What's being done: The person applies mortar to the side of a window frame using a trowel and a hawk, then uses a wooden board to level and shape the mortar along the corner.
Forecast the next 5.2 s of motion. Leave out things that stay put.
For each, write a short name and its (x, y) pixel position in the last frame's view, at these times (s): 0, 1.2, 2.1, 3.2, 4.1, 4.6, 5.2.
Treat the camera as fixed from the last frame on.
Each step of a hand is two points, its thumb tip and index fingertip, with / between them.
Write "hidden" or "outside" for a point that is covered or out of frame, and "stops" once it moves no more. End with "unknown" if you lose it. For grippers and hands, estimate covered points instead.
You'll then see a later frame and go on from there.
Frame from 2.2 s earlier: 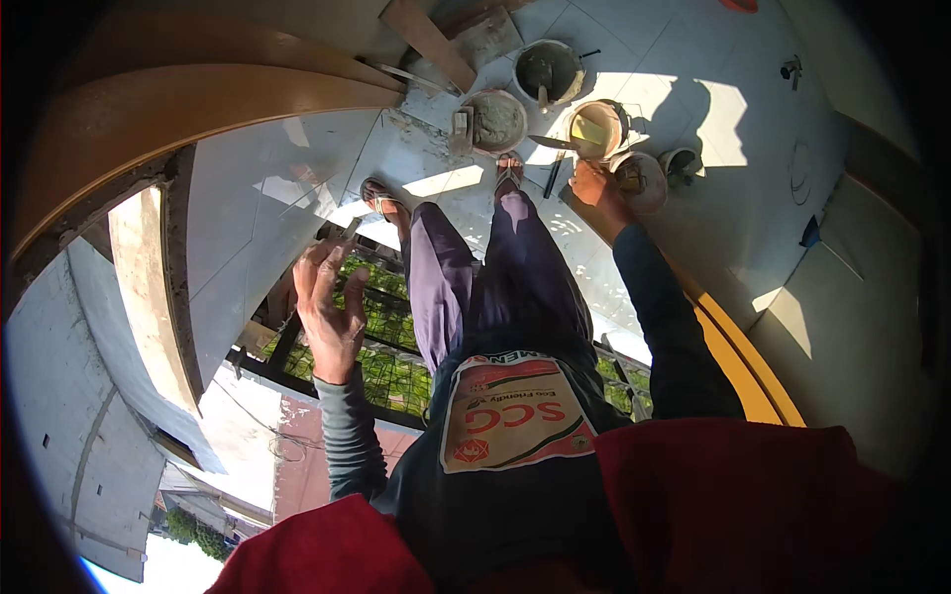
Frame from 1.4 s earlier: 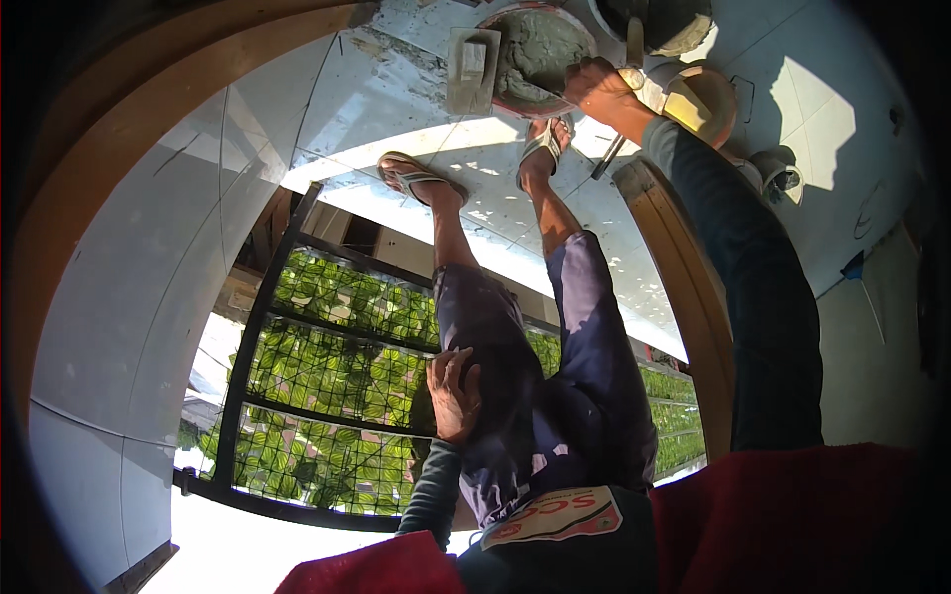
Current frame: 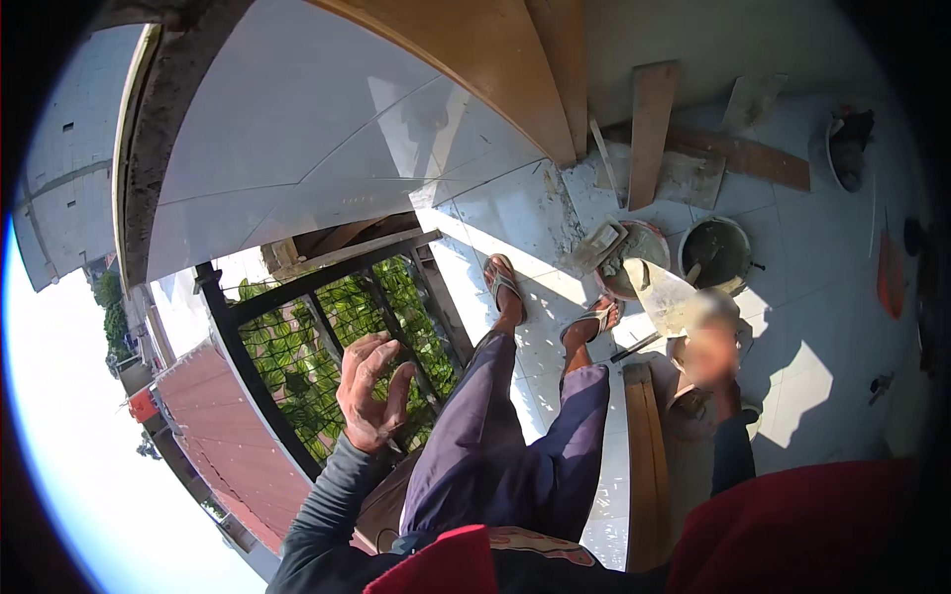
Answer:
pointed metal trowel: (667, 298) (237, 138) (211, 169) (188, 208) (162, 190) (146, 169) (210, 193)
left hand: (403, 366)/(390, 344) (195, 152)/(184, 107) (193, 158)/(187, 98) (147, 188)/(167, 136) (163, 208)/(161, 154) (169, 201)/(166, 151) (166, 184)/(170, 143)
right hand: (690, 341)/(695, 329) (262, 193)/(309, 154) (224, 244)/(240, 200) (193, 263)/(206, 221) (175, 257)/(187, 223) (152, 243)/(174, 205) (226, 237)/(238, 196)

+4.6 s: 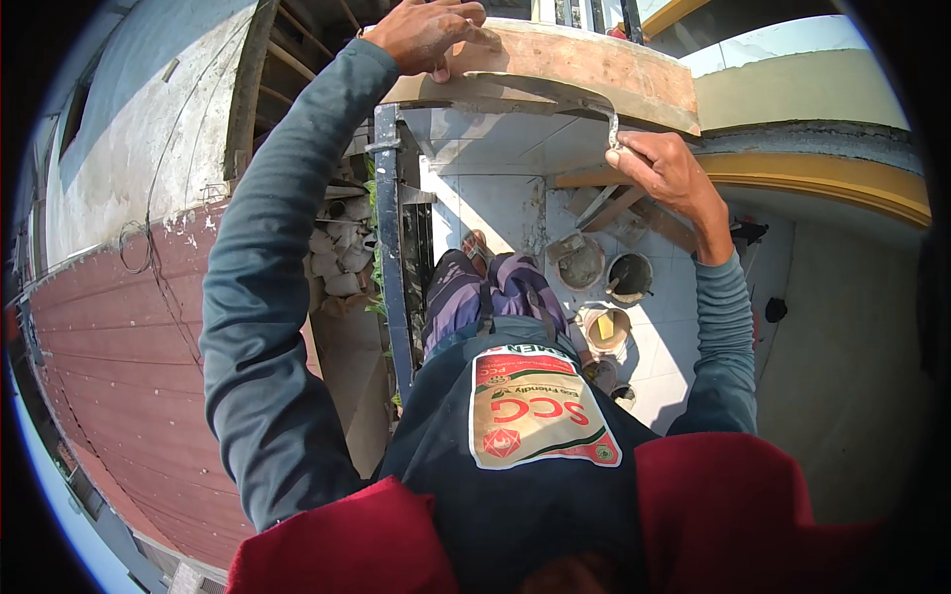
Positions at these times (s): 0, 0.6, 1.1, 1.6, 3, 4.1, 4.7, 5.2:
pointed metal trowel: (565, 88) (552, 129) (585, 131) (584, 133) (536, 110) (523, 101) (520, 124) (549, 149)
left hand: (437, 72)/(480, 43) (444, 58)/(484, 41) (448, 66)/(502, 49) (448, 61)/(499, 48) (447, 64)/(482, 41) (423, 75)/(471, 43) (424, 81)/(475, 45) (451, 63)/(518, 46)
right hand: (610, 160)/(623, 157) (597, 176)/(602, 162) (630, 179)/(636, 168) (625, 182)/(629, 167) (579, 173)/(590, 162) (566, 167)/(581, 161) (569, 171)/(577, 160) (583, 198)/(591, 183)

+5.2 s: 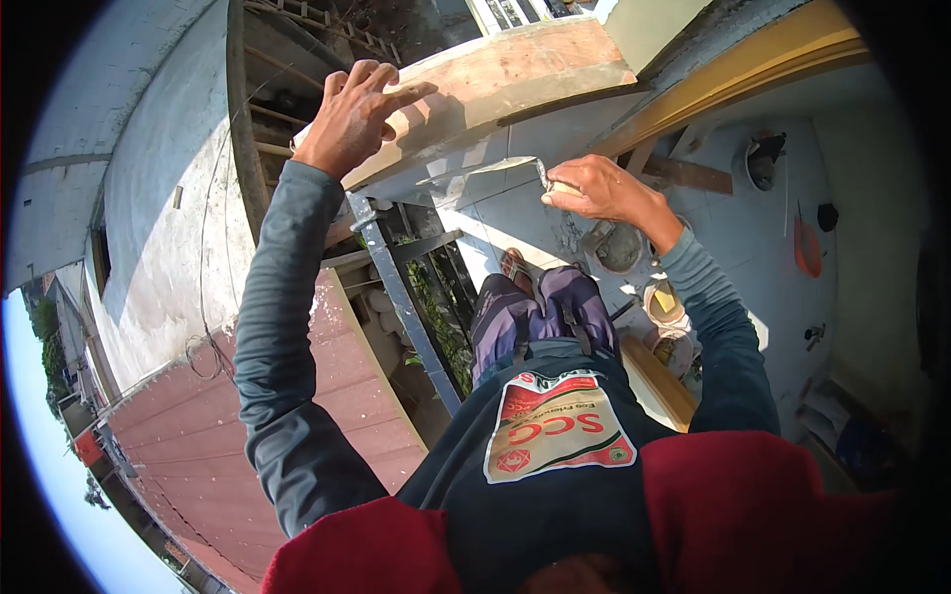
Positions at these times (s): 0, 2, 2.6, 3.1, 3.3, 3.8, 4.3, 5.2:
pointed metal trowel: (501, 166) (695, 169) (664, 221) (683, 233) (684, 231) (687, 233) (684, 242) (670, 254)
left hand: (381, 131)/(425, 88) (571, 137)/(575, 86) (523, 112)/(527, 80) (552, 144)/(545, 108) (546, 149)/(542, 110) (547, 152)/(550, 104) (542, 158)/(546, 105) (526, 160)/(541, 103)
right hand: (551, 199)/(557, 179) (687, 235)/(694, 232) (649, 270)/(656, 274) (661, 283)/(669, 287) (663, 282)/(669, 289) (668, 280)/(676, 280) (664, 294)/(669, 303) (650, 297)/(656, 306)

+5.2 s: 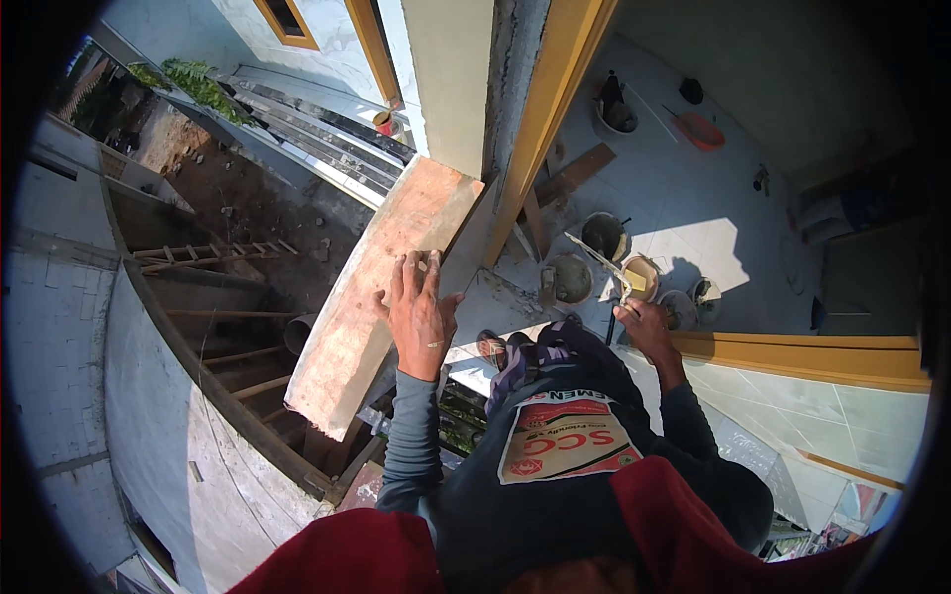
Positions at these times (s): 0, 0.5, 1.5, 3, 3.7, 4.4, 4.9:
pointed metal trowel: (606, 266) (603, 258) (603, 249) (579, 292) (582, 307) (595, 277) (541, 258)
left hand: (456, 300)/(435, 253) (460, 297)/(438, 251) (457, 300)/(437, 257) (277, 330)/(254, 324) (265, 328)/(244, 318) (301, 365)/(285, 342) (358, 331)/(358, 300)
right hand: (617, 309)/(627, 310) (610, 303)/(621, 303) (609, 294)/(618, 300) (594, 285)/(593, 284) (604, 304)/(597, 299) (622, 282)/(618, 274) (580, 257)/(569, 248)

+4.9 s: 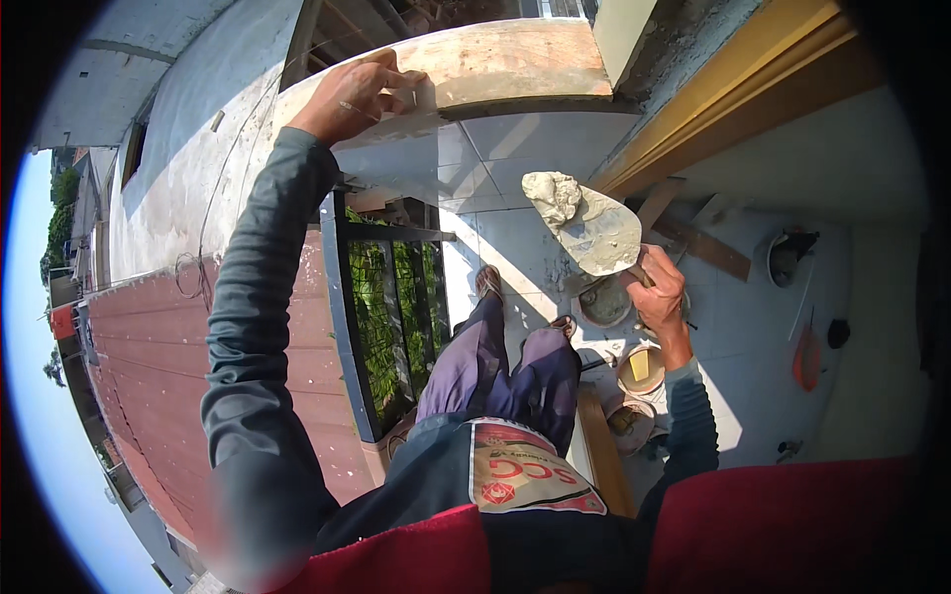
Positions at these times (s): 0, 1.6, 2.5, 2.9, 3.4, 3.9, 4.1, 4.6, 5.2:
pointed metal trowel: (597, 232) (578, 128) (618, 115) (553, 114) (535, 116) (446, 153) (407, 155) (390, 152) (416, 135)
left hand: (390, 99)/(419, 80) (419, 94)/(460, 64) (445, 85)/(449, 65) (438, 54)/(440, 66) (386, 42)/(426, 35) (314, 111)/(329, 69) (317, 125)/(335, 92) (333, 120)/(348, 93) (332, 119)/(350, 91)
right hand: (626, 274)/(627, 255) (626, 179)/(630, 173) (655, 182)/(660, 164) (603, 167)/(613, 154) (586, 174)/(592, 156) (497, 200)/(501, 179) (450, 195)/(458, 176) (433, 195)/(436, 180) (454, 185)/(467, 174)

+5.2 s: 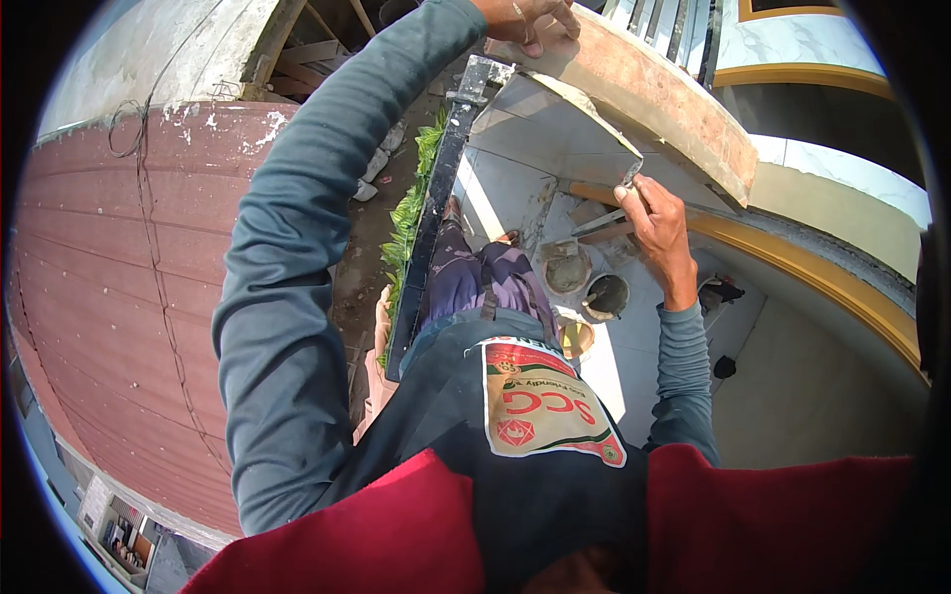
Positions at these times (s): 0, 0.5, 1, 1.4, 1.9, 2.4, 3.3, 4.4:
pointed metal trowel: (602, 122) (628, 104) (630, 117) (594, 107) (590, 125) (601, 140) (635, 171) (671, 186)
left hand: (524, 40)/(561, 30) (524, 43)/(563, 30) (525, 46)/(563, 32) (525, 48)/(567, 32) (543, 30)/(562, 31) (521, 46)/(560, 31) (578, 49)/(619, 59) (566, 63)/(615, 73)
right hand: (622, 191)/(629, 185) (636, 188)/(641, 182) (640, 193)/(649, 182) (620, 175)/(627, 169) (611, 186)/(619, 175) (623, 204)/(631, 189) (650, 228)/(660, 215) (687, 240)/(695, 227)

